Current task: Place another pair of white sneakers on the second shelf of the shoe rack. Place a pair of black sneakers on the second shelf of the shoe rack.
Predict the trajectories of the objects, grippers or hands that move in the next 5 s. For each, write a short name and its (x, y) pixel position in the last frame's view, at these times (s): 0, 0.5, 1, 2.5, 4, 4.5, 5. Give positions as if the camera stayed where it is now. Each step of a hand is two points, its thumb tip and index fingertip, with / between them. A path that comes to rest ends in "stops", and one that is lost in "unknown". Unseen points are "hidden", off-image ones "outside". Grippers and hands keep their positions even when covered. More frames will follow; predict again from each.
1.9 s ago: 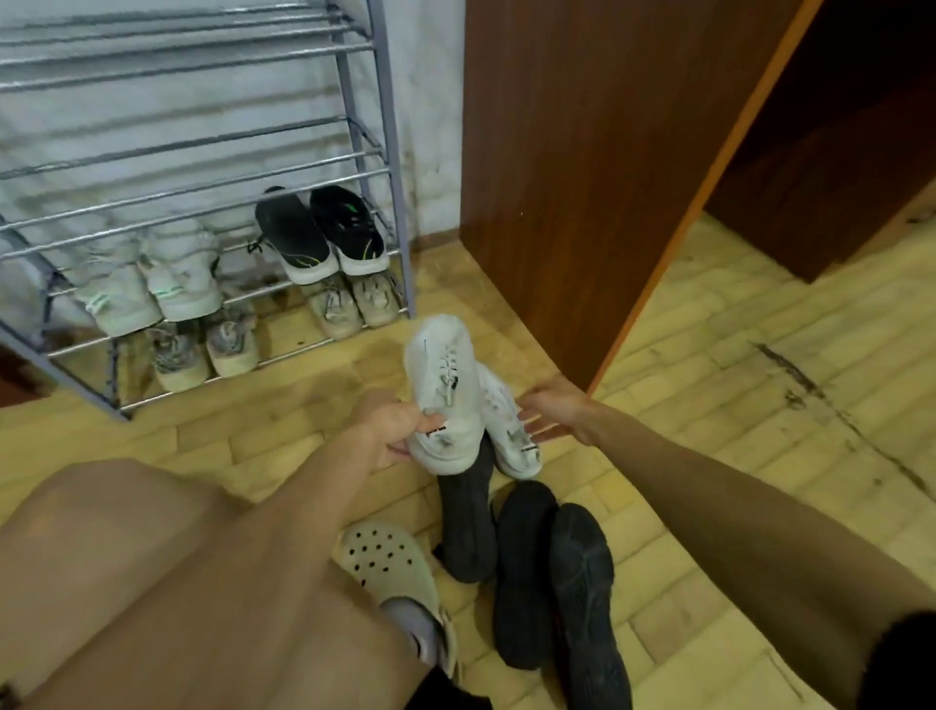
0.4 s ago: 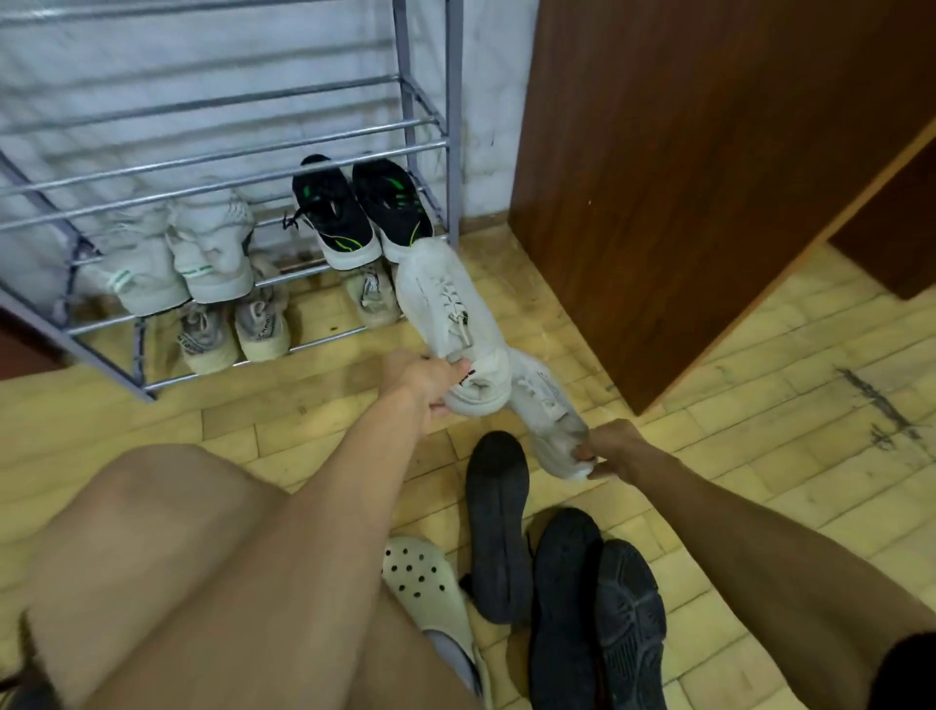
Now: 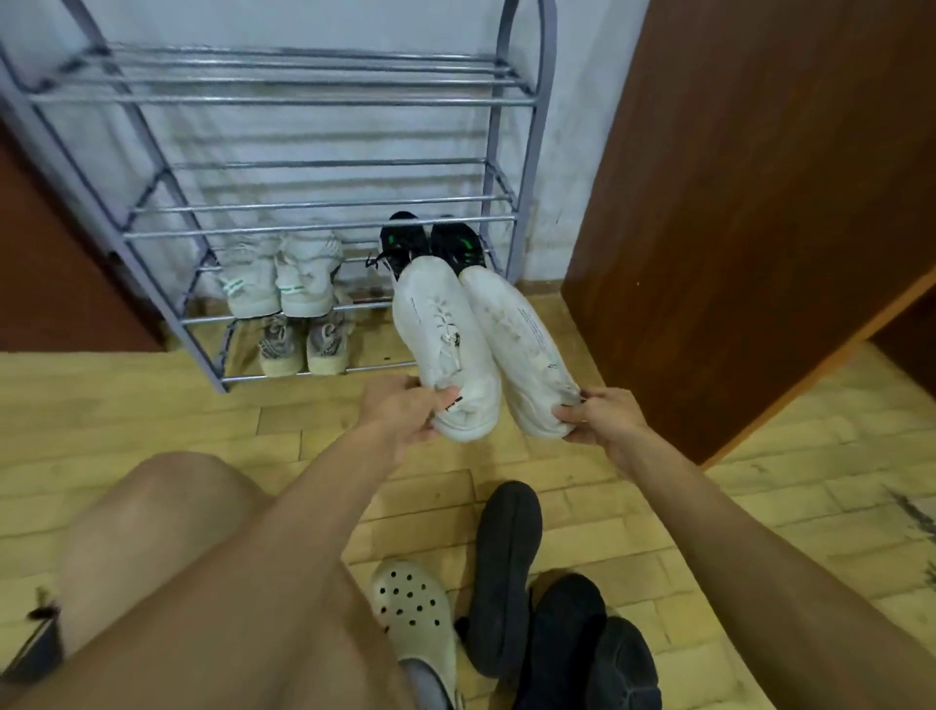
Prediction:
white sneaker: (445, 348) (397, 241) (402, 188) stops
white sneaker: (522, 351) (470, 220) (456, 182) (460, 190) stops
black sneaker with orange marks: (503, 575) (503, 575) (503, 575) (503, 575) (480, 493) (303, 209) outside
left hand: (462, 392)/(444, 390) (403, 269)/(385, 269) (407, 191)/(389, 202) (497, 534)/(492, 521) (483, 471)/(475, 483) (326, 289)/(297, 287) outside
right hand: (550, 416)/(560, 396) (480, 260)/(492, 263) (472, 193)/(476, 205) (525, 557)/(543, 560) (491, 524)/(499, 527) (334, 291)/(334, 274) outside

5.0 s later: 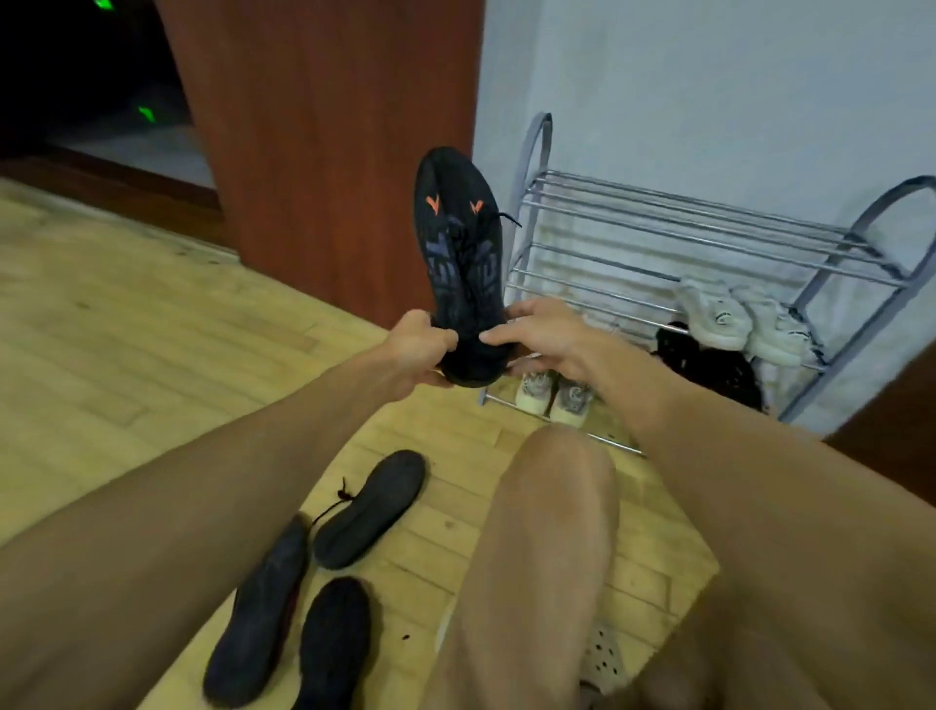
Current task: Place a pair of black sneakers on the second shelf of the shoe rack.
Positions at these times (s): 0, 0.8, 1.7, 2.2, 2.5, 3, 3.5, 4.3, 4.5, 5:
black sneaker with orange marks: (462, 266) (346, 520) (380, 511) (395, 530) (427, 516) (437, 482) (455, 483) (454, 485) (444, 467) (482, 352)
black sneaker with orange marks: (370, 508) (370, 508) (370, 508) (370, 508) (369, 499) (386, 490) (398, 507) (411, 528) (400, 502) (416, 380)
black sneaker with gray pattern: (335, 644) (335, 644) (287, 646) (306, 689) (313, 677) stops
left hand: (454, 345)/(466, 331) (295, 638)/(290, 650) (282, 704)/(266, 674) (289, 691)/(289, 671) (349, 569)/(333, 557) (353, 547)/(326, 537) (385, 570)/(372, 558) (397, 570)/(386, 578) (400, 543)/(388, 547) (409, 413)/(401, 416)
right hand: (480, 338)/(484, 325) (365, 565)/(378, 551) (378, 568)/(395, 553) (400, 583)/(416, 568) (429, 566)/(441, 558) (436, 520)/(442, 517) (451, 524)/(460, 518) (448, 526)/(459, 521) (438, 508)/(450, 499) (485, 393)/(496, 389)

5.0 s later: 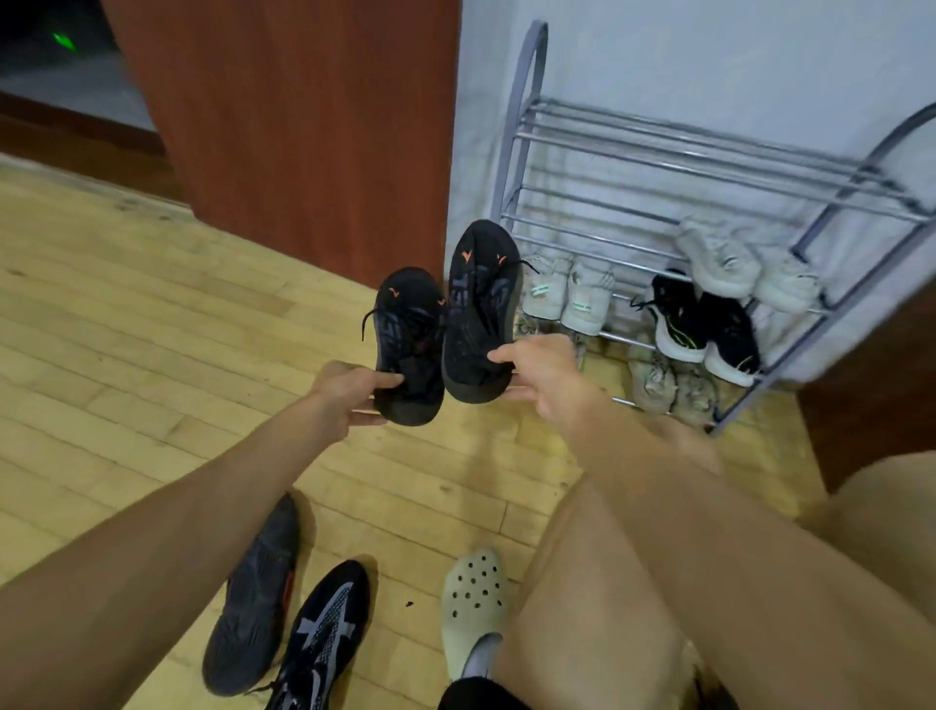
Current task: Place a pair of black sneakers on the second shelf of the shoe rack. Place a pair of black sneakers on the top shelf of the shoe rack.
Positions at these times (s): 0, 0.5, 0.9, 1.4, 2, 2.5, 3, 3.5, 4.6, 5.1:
black sneaker with orange marks: (481, 310) (630, 266) (628, 234) stops
black sneaker with orange marks: (409, 345) (556, 250) (573, 220) (573, 216) (571, 219) (571, 219) (571, 219) (571, 219) (571, 219) hidden
black sneaker with gray pattern: (322, 641) (322, 641) (322, 641) (322, 641) (322, 641) (322, 641) (318, 664) (332, 677) (376, 351) (693, 241)
left hand: (404, 382)/(396, 386) (549, 277)/(537, 280) (565, 230)/(559, 231) (562, 206)/(550, 226) (414, 299)/(413, 311) (291, 599)/(299, 601) outside/(265, 703) outside (393, 421)/(380, 393) (695, 321)/(683, 291)
right hand: (488, 357)/(499, 351) (640, 294)/(649, 292) (648, 247)/(647, 242) (647, 234)/(640, 240) (482, 316)/(485, 318) (344, 501)/(356, 487) (344, 511)/(341, 507) (370, 520)/(366, 515) (413, 403)/(426, 372) (760, 345)/(754, 348)

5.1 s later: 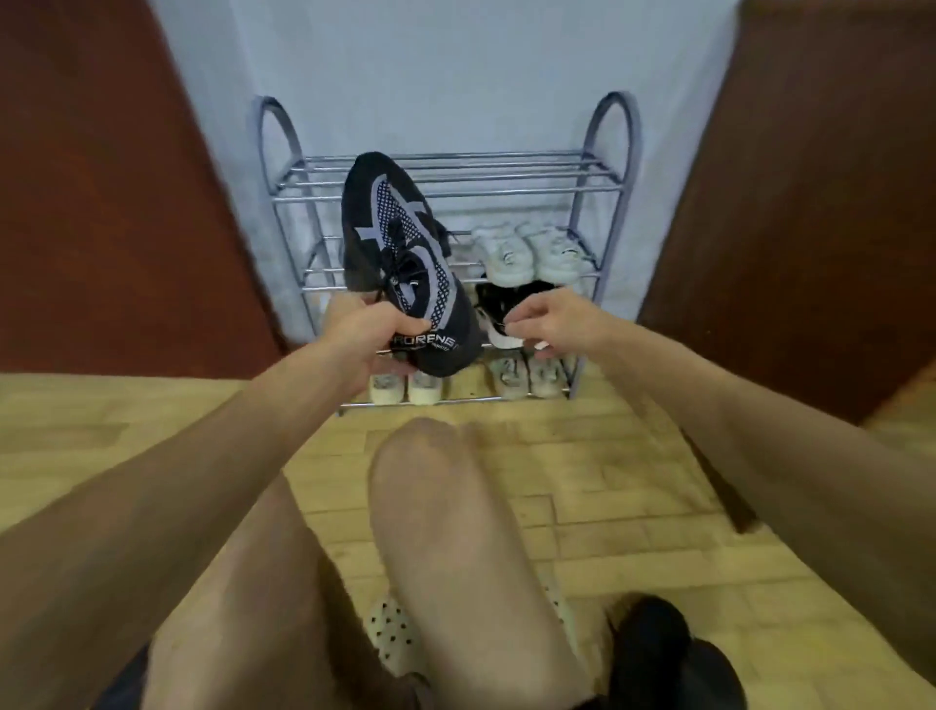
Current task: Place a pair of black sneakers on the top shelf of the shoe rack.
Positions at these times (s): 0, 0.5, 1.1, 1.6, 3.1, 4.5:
black sneaker with gray pattern: (407, 263) (663, 474) (625, 517) (626, 537) (595, 527) (541, 177)
black sneaker with gray pattern: (646, 651) (646, 651) (646, 651) (668, 686) (650, 625) (638, 177)
black sneaker with red accents: (712, 678) (712, 678) outside outside outside hidden
left hand: (431, 329)/(421, 306) (684, 543)/(666, 517) (633, 578)/(618, 547) (628, 594)/(621, 569) (597, 568)/(584, 554) (549, 208)/(540, 203)
right hand: (503, 329)/(503, 332) (714, 568)/(709, 565) outside/(762, 692) outside (675, 682)/(697, 670) (658, 224)/(658, 215)

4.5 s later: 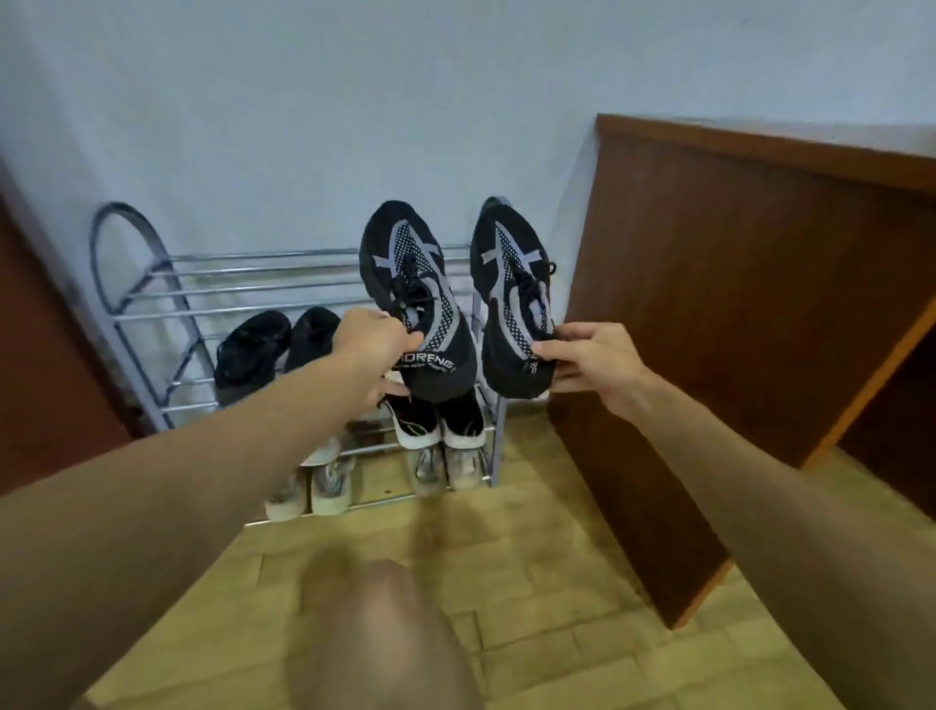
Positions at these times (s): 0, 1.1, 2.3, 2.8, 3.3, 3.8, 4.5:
black sneaker with gray pattern: (417, 300) (394, 268) hidden hidden hidden (389, 267) (389, 267)
black sneaker with gray pattern: (513, 300) (448, 264) stops
black sneaker with red accents: hidden hidden outside outside outside (567, 578) outside
left hand: (422, 340)/(415, 331) (393, 251)/(387, 267) outside outside outside (567, 618)/(537, 609) outside
right hand: (534, 352)/(536, 337) (476, 277)/(488, 289) outside outside outside (562, 638)/(561, 617) (17, 535)/(51, 494)

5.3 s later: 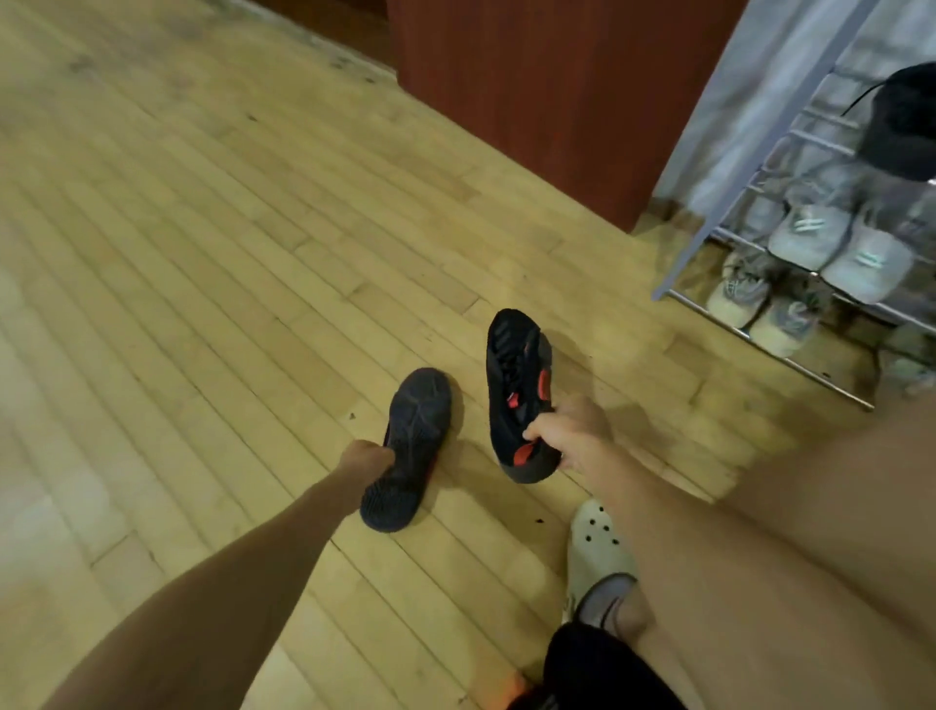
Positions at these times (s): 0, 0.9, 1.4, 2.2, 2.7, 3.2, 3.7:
black sneaker with red accents: (521, 394) (525, 450) (548, 463) (565, 423) (733, 152) outside outside
black sneaker with red accents: (408, 448) (458, 436) (463, 465) (452, 453) (565, 175) hidden outside
left hand: (391, 459)/(391, 467) (426, 504)/(418, 462) (449, 520)/(418, 487) (448, 508)/(442, 500) (531, 266)/(527, 257) outside outside
right hand: (517, 435)/(535, 427) (521, 476)/(544, 452) (550, 488)/(571, 466) (578, 455)/(585, 436) (756, 230)/(758, 225) outside outside

